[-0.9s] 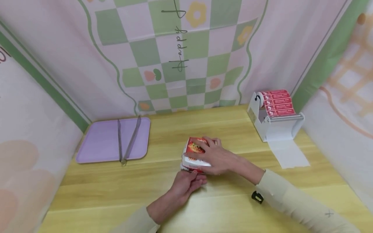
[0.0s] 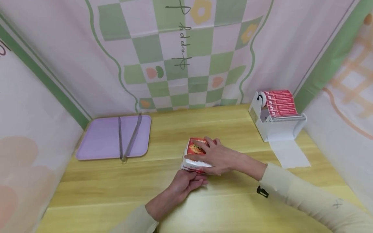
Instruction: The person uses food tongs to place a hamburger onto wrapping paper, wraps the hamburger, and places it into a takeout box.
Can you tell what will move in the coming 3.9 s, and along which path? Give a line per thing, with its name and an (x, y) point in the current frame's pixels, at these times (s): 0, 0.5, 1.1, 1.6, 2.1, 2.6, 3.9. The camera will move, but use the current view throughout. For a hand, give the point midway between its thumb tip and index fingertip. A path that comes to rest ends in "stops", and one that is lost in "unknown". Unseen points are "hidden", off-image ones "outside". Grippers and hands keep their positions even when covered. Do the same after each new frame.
left hand: (207, 171) (208, 170) (209, 171) (208, 173) (208, 171) (209, 177) (210, 178)

